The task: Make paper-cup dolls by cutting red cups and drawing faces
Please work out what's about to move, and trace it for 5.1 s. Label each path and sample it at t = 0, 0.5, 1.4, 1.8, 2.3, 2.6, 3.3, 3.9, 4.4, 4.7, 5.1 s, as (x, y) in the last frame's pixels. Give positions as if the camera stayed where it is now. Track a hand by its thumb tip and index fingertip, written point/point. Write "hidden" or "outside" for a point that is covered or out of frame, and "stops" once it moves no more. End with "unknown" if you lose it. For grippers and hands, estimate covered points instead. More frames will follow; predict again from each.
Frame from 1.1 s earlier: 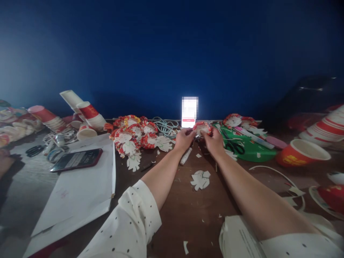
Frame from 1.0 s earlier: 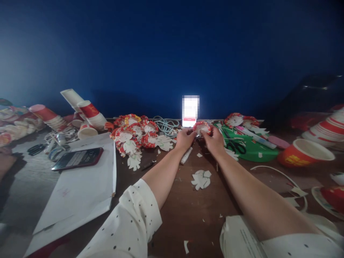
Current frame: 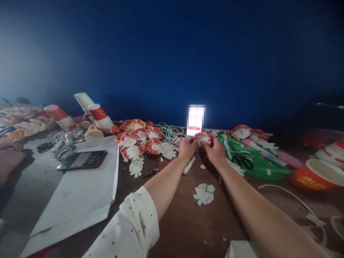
red and white paper-cup doll head: (203, 140) (203, 140) (202, 136) (196, 132) (197, 132) (197, 133) (199, 134) (200, 134) (200, 135) (197, 136) (198, 147)
white glue tube: (189, 166) (189, 166) (189, 166) (189, 166) (192, 173) (226, 144) hidden hidden (237, 150) (237, 150) hidden
slim white pen: (227, 147) (227, 147) (227, 147) (227, 147) (227, 147) (227, 147) hidden hidden (233, 129) (234, 128) (224, 143)
left hand: (199, 139)/(198, 141) (200, 138)/(198, 140) (200, 138)/(199, 140) (195, 135)/(193, 137) (196, 135)/(194, 138) (196, 135)/(194, 138) (196, 136)/(195, 139) (197, 137)/(196, 139) (198, 137)/(196, 140) (196, 138)/(194, 140) (195, 150)/(193, 152)
right hand: (203, 141)/(206, 134) (203, 141)/(206, 135) (204, 140)/(208, 134) (203, 140)/(203, 140) (201, 173)/(195, 171) (228, 148)/(227, 145) (224, 141)/(222, 140) (228, 152)/(230, 149) (234, 137)/(232, 132) (241, 128)/(235, 125) (230, 147)/(224, 142)

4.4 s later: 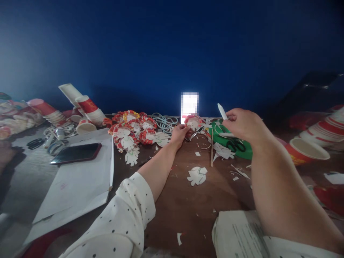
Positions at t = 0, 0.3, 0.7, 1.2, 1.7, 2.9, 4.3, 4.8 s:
red and white paper-cup doll head: (193, 123) (191, 124) (192, 134) (190, 148) stops
white paper doll body cutout: (197, 176) (197, 176) (197, 176) (197, 176) (197, 176) (183, 126) (183, 131) (185, 132)
white glue tube: (227, 135) (227, 135) hidden hidden hidden hidden (214, 120) (204, 124)
slim white pen: (224, 114) (226, 112) (218, 130) (214, 133) (214, 133) (219, 123) (198, 139) (198, 139)
left hand: (191, 125)/(189, 128) (189, 126)/(188, 128) (188, 137)/(186, 139) (188, 149)/(186, 153) (185, 149)/(184, 153) (181, 124)/(180, 124) (182, 127)/(181, 129) (184, 127)/(185, 128)
right hand: (225, 122)/(224, 118) (231, 112)/(226, 110) (222, 133)/(217, 129) (216, 134)/(215, 133) (216, 134)/(214, 132) (218, 124)/(219, 122) (216, 124)/(211, 124) (205, 129)/(201, 126)

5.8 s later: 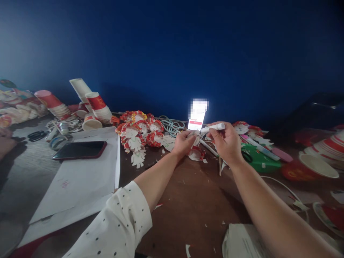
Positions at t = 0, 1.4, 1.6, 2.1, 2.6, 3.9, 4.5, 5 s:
white glue tube: (214, 128) (204, 135) (204, 136) (210, 132) (208, 133) (210, 133) (208, 134) (217, 129)
right hand: (211, 129)/(212, 126) (204, 139)/(201, 131) (204, 139)/(201, 131) (209, 135)/(208, 127) (207, 137)/(206, 129) (207, 137)/(205, 128) (205, 136)/(205, 131) (217, 127)/(216, 127)

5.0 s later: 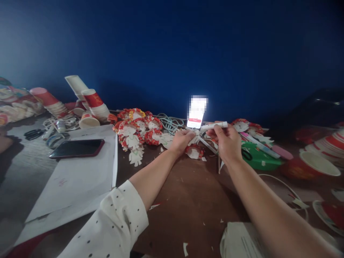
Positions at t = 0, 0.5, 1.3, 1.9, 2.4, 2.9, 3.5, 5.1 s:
red and white paper-cup doll head: (194, 152) (194, 152) (194, 152) (194, 152) (194, 152) (194, 152) (196, 152) (189, 133)
white paper doll body cutout: (196, 138) (196, 139) (196, 139) (195, 136) (193, 137) (198, 141) (207, 135) (191, 147)
white glue tube: (215, 126) (210, 129) (212, 129) (228, 128) (233, 140) (237, 140) stops
left hand: (196, 133)/(196, 137) (198, 135)/(198, 138) (200, 134)/(199, 137) (197, 131)/(198, 134) (194, 131)/(192, 128) (198, 133)/(195, 132) (194, 150)/(198, 143) (186, 129)/(181, 123)
right hand: (216, 125)/(215, 124) (212, 126)/(212, 128) (211, 129)/(213, 125) (225, 127)/(228, 127) (235, 133)/(244, 129) (198, 136)/(201, 133) (210, 134)/(211, 132) (191, 146)/(191, 139)

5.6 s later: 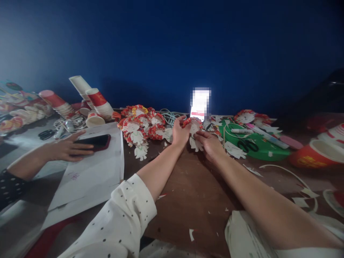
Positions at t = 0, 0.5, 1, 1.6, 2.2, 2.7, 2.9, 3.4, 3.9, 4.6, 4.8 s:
red and white paper-cup doll head: (193, 125) (194, 126) (199, 125) (203, 123) (204, 123) (204, 123) (203, 124) (205, 123) (203, 116) stops
white paper doll body cutout: (195, 140) (196, 141) (199, 140) (202, 138) (203, 139) (203, 139) (202, 140) (203, 138) (201, 131) stops
left hand: (190, 123)/(186, 116) (190, 123)/(186, 116) (196, 123)/(188, 117) (202, 128)/(199, 131) (202, 129)/(200, 130) (206, 128)/(203, 130) (204, 127)/(201, 130) unknown
right hand: (194, 136)/(195, 133) (195, 133)/(196, 132) (199, 131)/(201, 131) (204, 128)/(203, 129) (205, 128)/(204, 130) (206, 128)/(204, 129) (204, 128)/(204, 130) (205, 127)/(204, 130) (206, 118)/(205, 122) (207, 118)/(206, 123) (205, 118)/(202, 122)

